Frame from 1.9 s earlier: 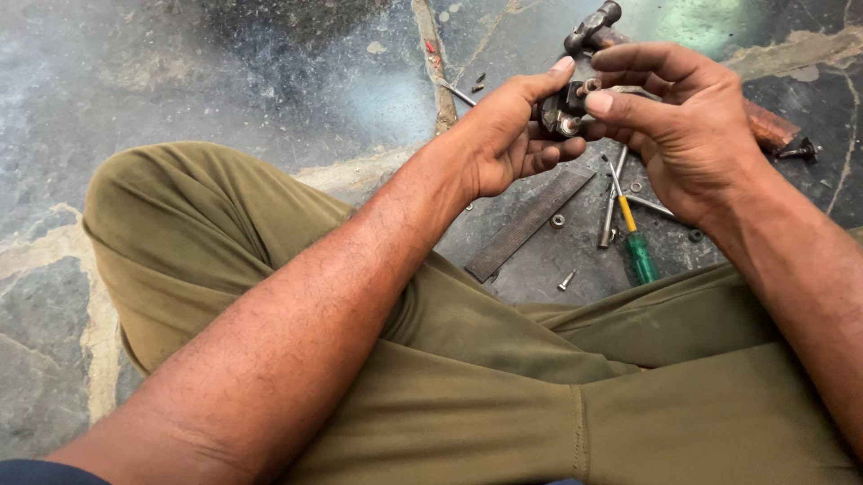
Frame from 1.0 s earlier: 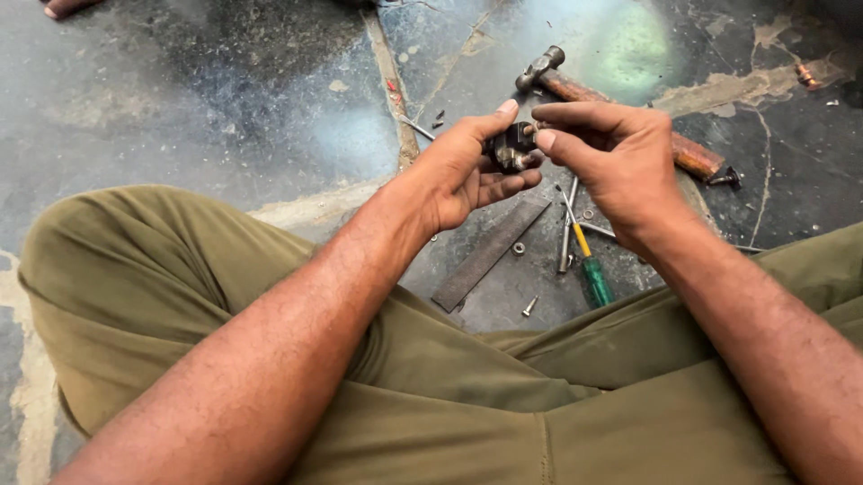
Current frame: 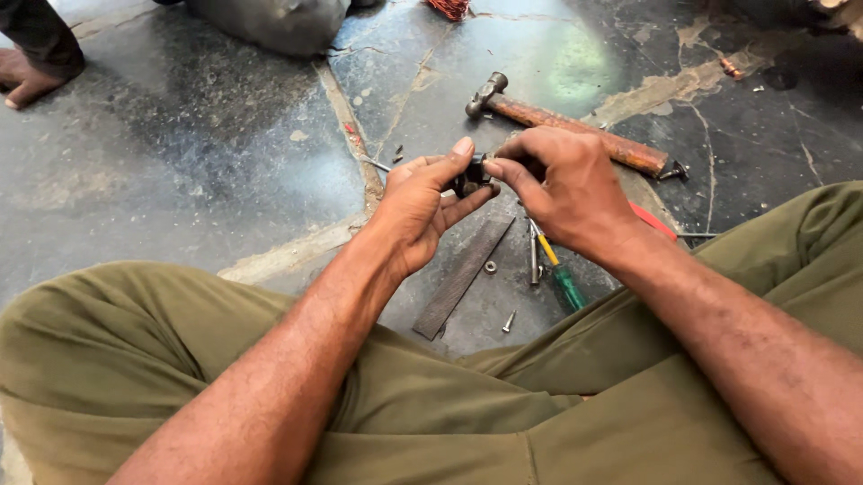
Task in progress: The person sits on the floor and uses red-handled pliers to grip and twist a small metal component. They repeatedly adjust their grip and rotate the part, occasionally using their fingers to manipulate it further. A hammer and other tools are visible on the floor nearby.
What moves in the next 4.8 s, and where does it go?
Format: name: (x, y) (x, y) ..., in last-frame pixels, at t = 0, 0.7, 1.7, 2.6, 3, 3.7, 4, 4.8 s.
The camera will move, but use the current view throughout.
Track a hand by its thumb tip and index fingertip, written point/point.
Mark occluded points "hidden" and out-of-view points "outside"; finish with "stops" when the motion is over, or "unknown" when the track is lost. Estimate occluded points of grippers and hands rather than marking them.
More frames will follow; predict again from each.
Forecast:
small black metal component with copper studs: (473, 175) (456, 171) (462, 173) (457, 171) (470, 167) (477, 171) (454, 157) (423, 164)
red-handled pliers: (647, 218) (647, 218) (647, 218) (647, 218) (647, 218) (647, 218) (647, 218) (561, 207)
left hand: (463, 141)/(471, 167) (452, 140)/(458, 160) (455, 140)/(461, 165) (450, 137)/(459, 160) (460, 135)/(462, 157) (470, 141)/(468, 166) (436, 123)/(458, 148) (401, 127)/(427, 154)
right hand: (491, 163)/(503, 157) (489, 174)/(493, 149) (488, 171)/(488, 156) (491, 172)/(493, 151) (498, 164)/(500, 156) (493, 167)/(519, 168) (487, 153)/(490, 154) (578, 261)/(586, 187)

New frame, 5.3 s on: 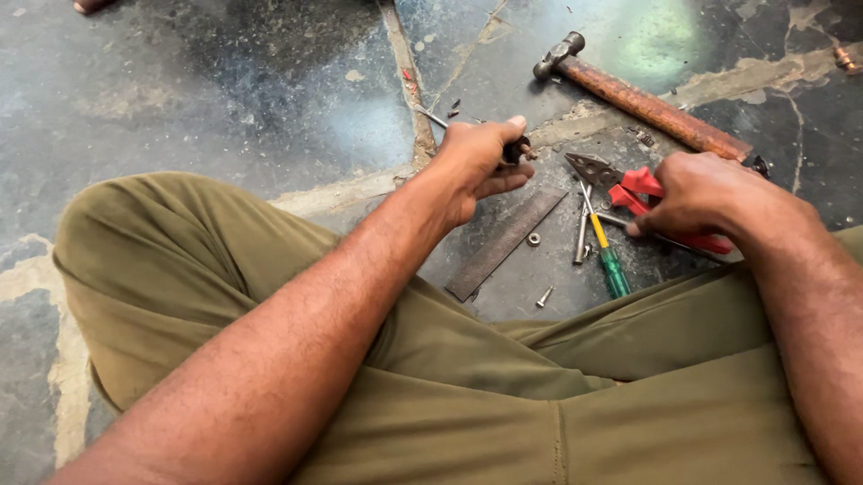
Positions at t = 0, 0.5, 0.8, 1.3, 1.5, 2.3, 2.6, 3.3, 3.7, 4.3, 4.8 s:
small black metal component with copper studs: (515, 148) (491, 132) (469, 123) (461, 119) (460, 119) (465, 123) (467, 113) (467, 99) (469, 87) (468, 77) (476, 74)
red-handled pliers: (631, 191) (585, 137) (545, 134) (525, 155) (524, 152) (535, 151) (537, 149) (546, 140) (550, 145) (563, 121) (563, 118)
left hand: (520, 118)/(519, 145) (482, 101)/(503, 120) (449, 98)/(482, 117) (438, 92)/(467, 106) (437, 86)/(463, 105) (454, 107)/(473, 116) (447, 94)/(471, 110) (444, 67)/(475, 94) (451, 66)/(465, 85) (448, 56)/(441, 71) (457, 53)/(446, 63)
right hand: (631, 238)/(676, 209) (606, 156)/(574, 140) (557, 174)/(528, 151) (541, 190)/(521, 167) (541, 186)/(524, 166) (534, 188)/(584, 198) (532, 186)/(564, 210) (543, 174)/(571, 199) (543, 178)/(547, 191) (571, 175)/(575, 127) (565, 171)/(575, 129)

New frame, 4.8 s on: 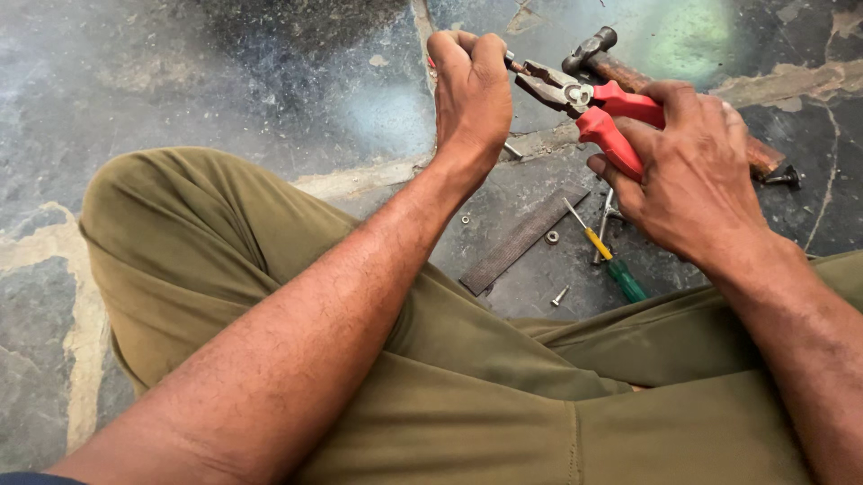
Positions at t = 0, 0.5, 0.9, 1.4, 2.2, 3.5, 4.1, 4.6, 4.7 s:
small black metal component with copper studs: (510, 62) (514, 66) (512, 67) (499, 65) (508, 63) (496, 71) (470, 70) (494, 68) (496, 67)
red-handled pliers: (601, 110) (604, 121) (575, 161) (561, 146) (588, 119) (564, 148) (566, 149) (549, 144) (550, 143)
left hand: (492, 39)/(479, 50) (498, 43)/(487, 50) (490, 28)/(496, 46) (472, 30)/(479, 46) (490, 41)/(477, 54) (473, 42)/(473, 60) (445, 44)/(473, 59) (480, 36)/(471, 52) (482, 37)/(472, 55)
right hand: (594, 167)/(608, 125) (601, 174)/(619, 145) (598, 183)/(571, 215) (578, 175)/(544, 189) (580, 177)/(592, 134) (574, 190)/(550, 183) (568, 197)/(550, 180) (585, 150)/(543, 187) (584, 143)/(549, 188)

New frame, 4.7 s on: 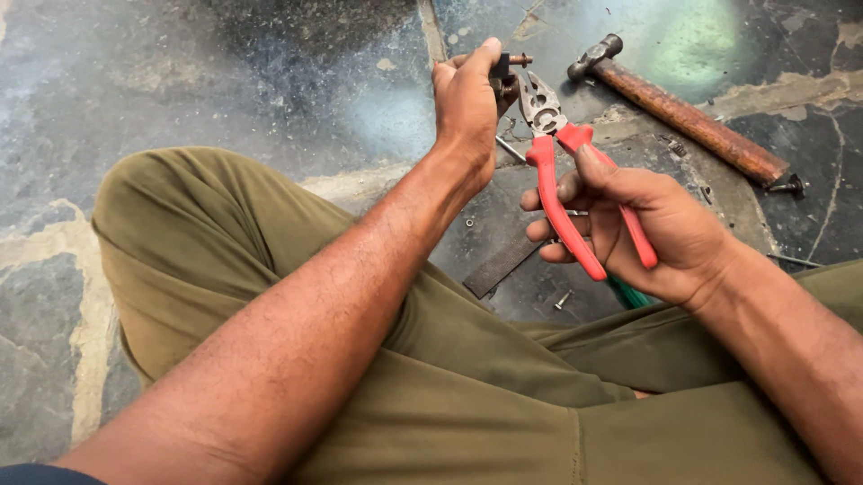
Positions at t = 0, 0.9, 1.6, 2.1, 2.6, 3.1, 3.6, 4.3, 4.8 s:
small black metal component with copper studs: (503, 71) (524, 74) (526, 78) (509, 77) (512, 78) (532, 80) (521, 72) (508, 77) (525, 76)
red-handled pliers: (557, 145) (577, 131) (591, 110) (615, 115) (609, 112) (608, 158) (575, 165) (602, 124) (601, 148)
left hand: (490, 42)/(479, 59) (511, 46)/(503, 61) (511, 36)/(509, 63) (494, 31)/(493, 68) (500, 36)/(499, 70) (526, 43)/(508, 70) (511, 24)/(500, 60) (481, 39)/(482, 68) (513, 34)/(497, 59)
right hand: (591, 146)/(556, 190) (613, 123)/(587, 163) (593, 134)/(565, 151) (637, 177)/(635, 124) (645, 164)/(631, 113) (617, 209)/(659, 227) (623, 157)/(589, 217) (604, 180)/(620, 145) (583, 188)/(610, 162)

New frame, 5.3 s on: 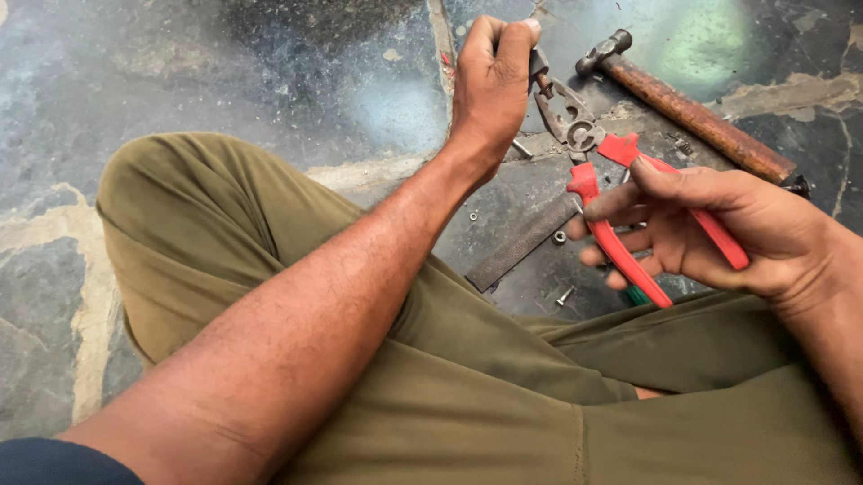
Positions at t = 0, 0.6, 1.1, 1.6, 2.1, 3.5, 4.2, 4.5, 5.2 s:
small black metal component with copper studs: (537, 65) (524, 61) (526, 63) (542, 56) (529, 50) (525, 59) (555, 68) (601, 93) (638, 119)
red-handled pliers: (600, 164) (628, 114) (624, 109) (618, 140) (593, 157) (582, 157) (630, 186) stops
left hand: (529, 21)/(521, 55) (508, 20)/(497, 55) (511, 18)/(501, 56) (532, 12)/(516, 45) (512, 9)/(527, 39) (513, 17)/(516, 46) (546, 23)/(535, 54) (599, 48)/(586, 78) (658, 73)/(635, 90)
right hand: (646, 159)/(590, 213) (625, 177)/(637, 133) (628, 163)/(642, 122) (622, 192)/(660, 207) (656, 143)/(603, 205) (613, 160)/(563, 187) (605, 186)/(644, 158) (656, 95)/(646, 102) (689, 78)/(661, 125)

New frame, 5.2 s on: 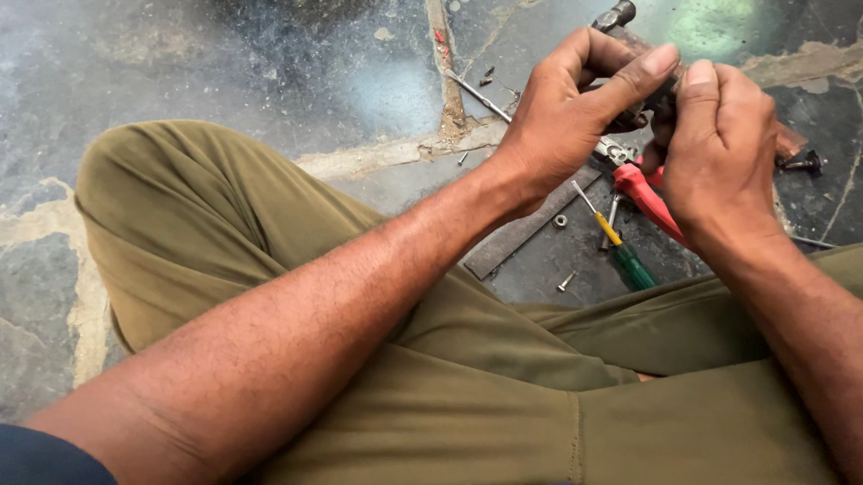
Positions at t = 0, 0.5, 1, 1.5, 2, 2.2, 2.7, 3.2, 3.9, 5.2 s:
small black metal component with copper studs: (643, 102) (635, 89) (646, 105) (643, 92) (643, 91) (643, 95) (643, 89) (645, 92) (636, 87) (647, 100)
left hand: (667, 52)/(641, 70) (641, 40)/(618, 68) (668, 63)/(644, 79) (653, 51)/(626, 74) (652, 51)/(625, 74) (657, 55)/(633, 76) (651, 50)/(629, 71) (656, 54)/(630, 75) (642, 40)/(619, 70) (669, 60)/(632, 77)
right hand: (701, 57)/(668, 109) (701, 54)/(667, 95) (697, 62)/(694, 125) (682, 50)/(661, 95) (697, 57)/(670, 109) (698, 44)/(686, 120) (709, 53)/(688, 112) (702, 46)/(677, 107) (663, 62)/(675, 71) (685, 40)/(660, 113)

